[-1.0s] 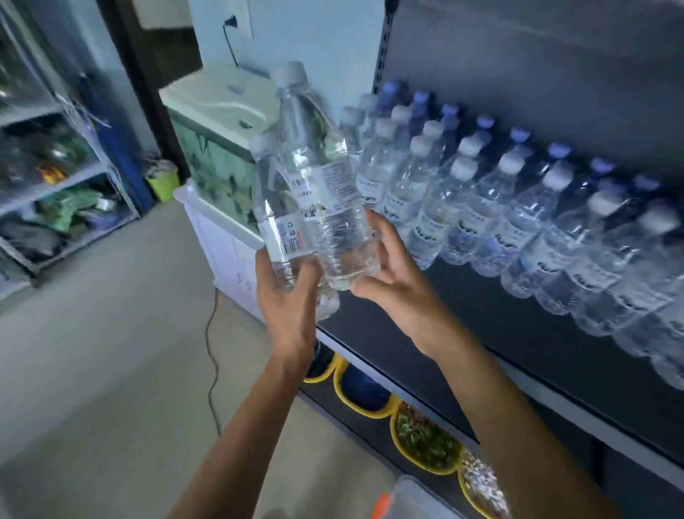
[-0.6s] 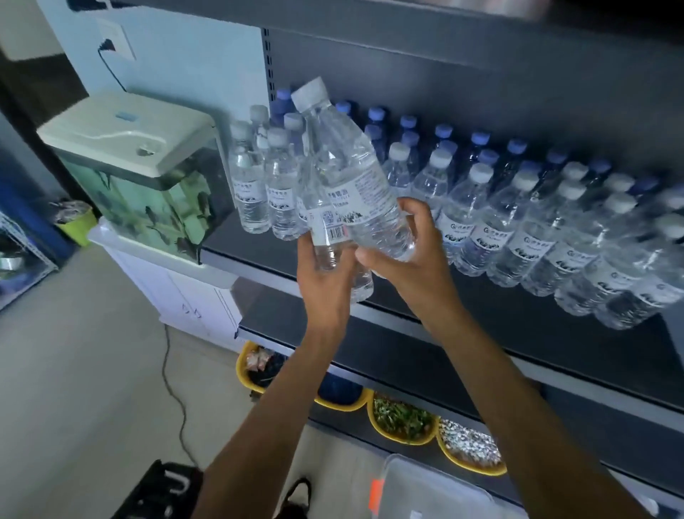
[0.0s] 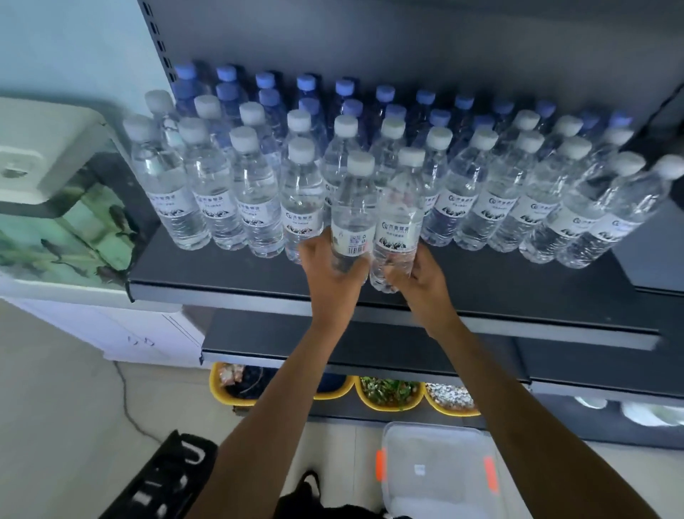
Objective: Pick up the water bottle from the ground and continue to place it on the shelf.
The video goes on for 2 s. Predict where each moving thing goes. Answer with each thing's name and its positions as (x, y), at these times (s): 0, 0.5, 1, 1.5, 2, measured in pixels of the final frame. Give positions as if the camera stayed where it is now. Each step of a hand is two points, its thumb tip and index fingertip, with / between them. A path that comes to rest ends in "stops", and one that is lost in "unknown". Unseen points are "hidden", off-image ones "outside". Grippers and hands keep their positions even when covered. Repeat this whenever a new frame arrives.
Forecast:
clear water bottle with white cap: (354, 219) (355, 225) (341, 214) stops
clear water bottle with white cap: (399, 223) (410, 230) (392, 217) (385, 206) (386, 206)
left hand: (367, 257)/(348, 234) (375, 268)/(332, 250) (343, 260)/(324, 259) (348, 257)/(320, 254) (346, 253)/(329, 266)
right hand: (387, 269)/(402, 237) (398, 270)/(414, 232) (381, 268)/(404, 231) (366, 253)/(395, 229) (361, 251)/(394, 229)

